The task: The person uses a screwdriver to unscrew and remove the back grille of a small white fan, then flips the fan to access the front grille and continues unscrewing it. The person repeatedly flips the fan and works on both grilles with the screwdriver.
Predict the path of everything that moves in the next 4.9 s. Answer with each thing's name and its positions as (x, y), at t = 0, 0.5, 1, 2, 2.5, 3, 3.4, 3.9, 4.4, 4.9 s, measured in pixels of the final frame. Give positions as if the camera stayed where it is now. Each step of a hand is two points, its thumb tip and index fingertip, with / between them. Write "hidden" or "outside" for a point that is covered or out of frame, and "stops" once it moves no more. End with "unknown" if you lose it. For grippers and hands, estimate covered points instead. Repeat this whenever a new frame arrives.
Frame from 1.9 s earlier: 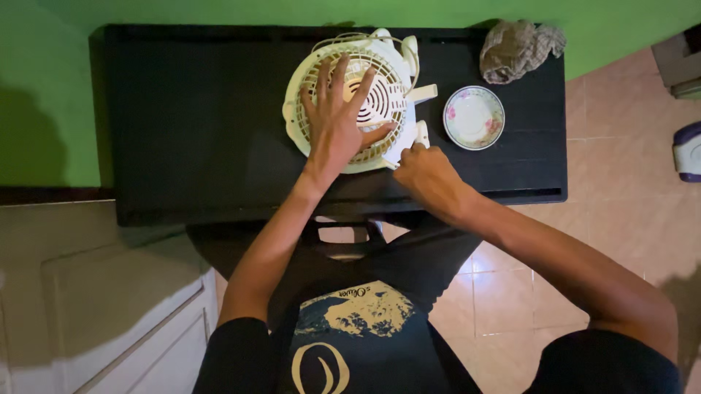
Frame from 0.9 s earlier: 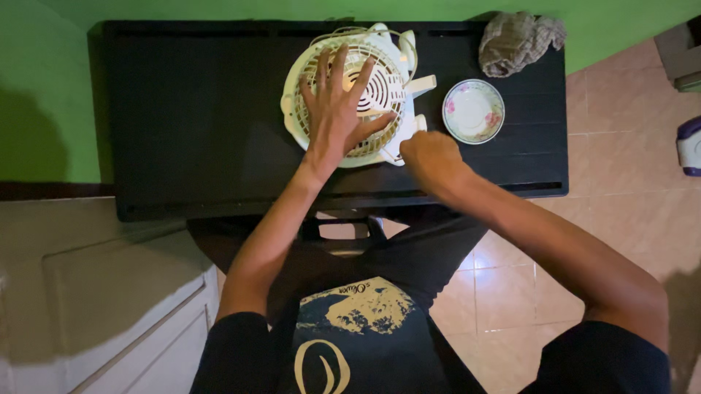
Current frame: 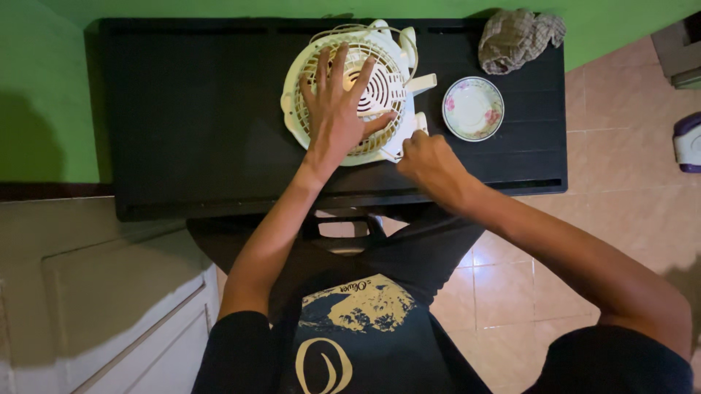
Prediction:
right hand: (415, 166)/(417, 166) (416, 168)/(414, 165) (418, 155)/(422, 152) (415, 165)/(415, 162) (417, 163)/(418, 160) (415, 158)/(415, 157) (421, 155)/(422, 153) (427, 161)/(426, 156) (425, 155)/(427, 151) (425, 153)/(426, 152)

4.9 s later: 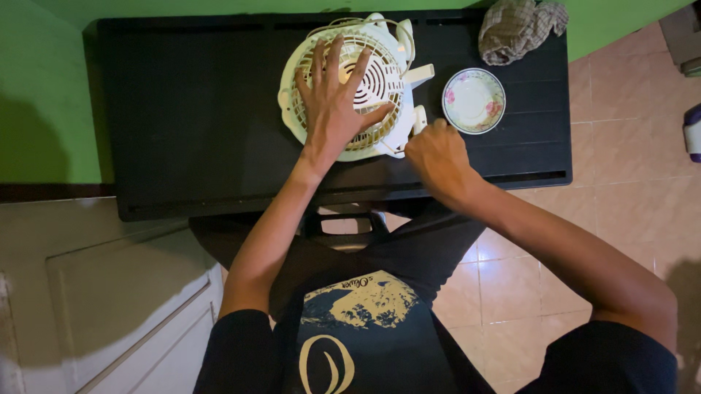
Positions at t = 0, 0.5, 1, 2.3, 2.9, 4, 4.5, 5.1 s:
dark-handled screwdriver: (404, 150) (405, 149) (407, 145) (456, 153) (451, 156) (450, 149) (459, 145) (465, 145)
left hand: (395, 112)/(366, 51) (397, 106)/(380, 57) (392, 145)/(394, 136) (398, 153)/(395, 154) (405, 142)/(402, 118) (418, 186)/(411, 185) (410, 189)/(400, 191) (429, 157)/(432, 147)
right hand: (424, 152)/(425, 150) (424, 148)/(425, 142) (418, 146)/(419, 139) (466, 160)/(464, 147) (456, 167)/(459, 158) (453, 160)/(457, 147) (464, 158)/(465, 150) (439, 164)/(437, 159)

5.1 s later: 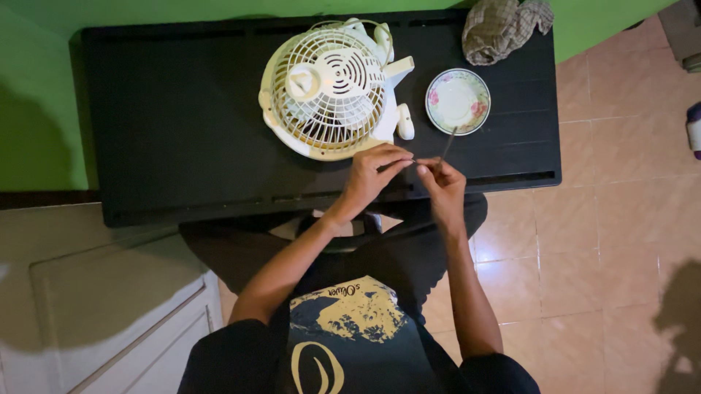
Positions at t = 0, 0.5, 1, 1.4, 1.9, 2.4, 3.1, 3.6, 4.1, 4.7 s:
small white fan: (330, 93) (330, 93) (329, 95) (331, 94) (314, 105) (303, 105) (309, 105) stops
dark-handled screwdriver: (446, 151) (440, 135) (472, 102) (444, 120) (362, 172) (406, 162) (397, 154) (388, 154) (373, 157) (369, 158)
small dark screw: (415, 161) hidden hidden hidden (443, 94) stops
left hand: (407, 164)/(410, 154) (403, 168)/(405, 158) (357, 106)/(352, 84) (367, 113)/(338, 69) (311, 126)/(306, 86) (340, 150)/(302, 72) (357, 114)/(341, 67) (360, 116)/(344, 68) stops
right hand: (421, 170)/(419, 165) (427, 151)/(424, 151) (468, 110)/(473, 113) (434, 135)/(430, 129) (352, 184)/(347, 187) (416, 177)/(413, 159) (402, 155)/(408, 153) (404, 157)/(407, 158) (387, 162)/(386, 157) (384, 164)/(380, 157)

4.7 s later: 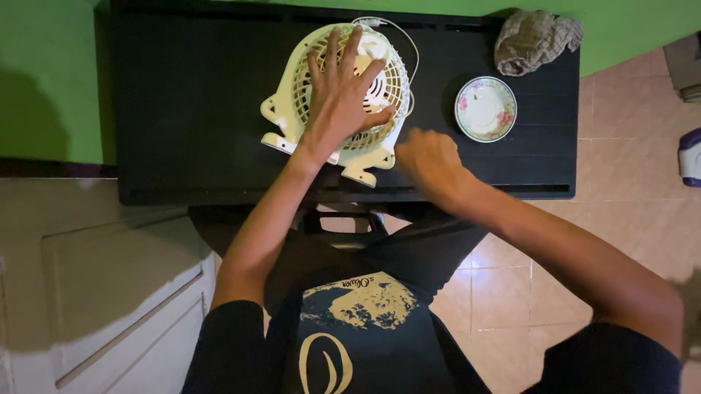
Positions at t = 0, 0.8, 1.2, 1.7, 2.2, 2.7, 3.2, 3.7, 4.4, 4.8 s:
right hand: (414, 163)/(410, 155) (416, 158)/(416, 154) (414, 160)/(407, 158) (402, 165)/(405, 163) (406, 159)/(407, 157) (416, 157)/(409, 154) (423, 157)/(415, 152) (423, 162)/(420, 154) (409, 159)/(408, 156) (429, 159)/(424, 152)

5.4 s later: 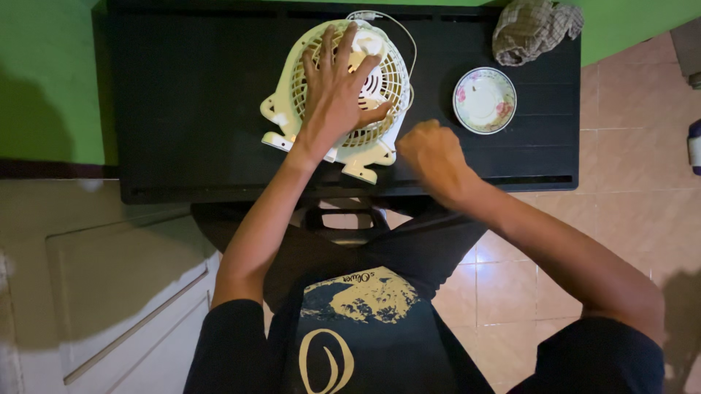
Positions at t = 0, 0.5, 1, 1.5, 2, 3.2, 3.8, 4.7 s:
dark-handled screwdriver: (400, 150) (398, 150) (401, 150) (398, 149) (406, 147) (411, 144) (398, 147) (499, 99)
small dark screw: hidden hidden hidden hidden hidden (387, 154) (387, 153) (491, 101)
right hand: (415, 152)/(414, 149) (410, 150)/(414, 148) (420, 151)/(421, 149) (414, 149)/(419, 149) (418, 151)/(423, 150) (391, 152)/(395, 154) (391, 152)/(397, 147) (489, 106)/(491, 101)

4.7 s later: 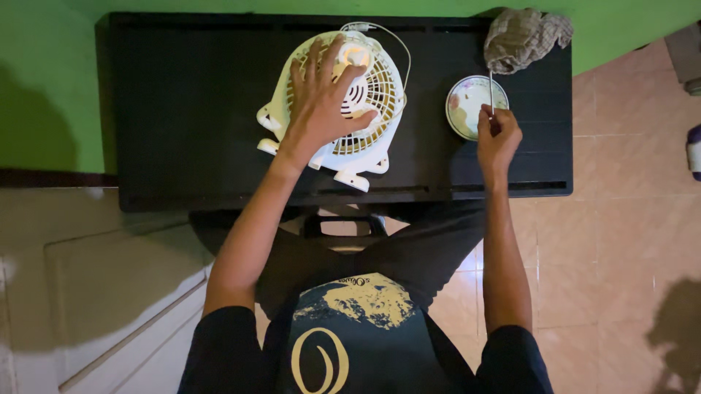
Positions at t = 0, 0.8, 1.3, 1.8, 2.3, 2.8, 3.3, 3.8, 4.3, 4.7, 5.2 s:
dark-handled screwdriver: (492, 105) (416, 109) (405, 19) (447, 121) (423, 128) (418, 131) (396, 138) (405, 134) (406, 136) (408, 136) (415, 133)
left hand: (371, 118)/(362, 70) (369, 125)/(372, 85) (343, 57)/(346, 52) (367, 52)/(351, 40) (382, 60)/(365, 36) (389, 65)/(375, 36) (394, 81)/(379, 47) (393, 81)/(379, 48) stops
right hand: (482, 112)/(483, 107) (408, 114)/(410, 105) (406, 36)/(403, 6) (458, 127)/(463, 122) (430, 129)/(438, 127) (424, 132)/(434, 129) (408, 142)/(409, 142) (421, 138)/(422, 137) (417, 148)/(421, 149) (417, 144)/(415, 139) (428, 138)/(431, 126)

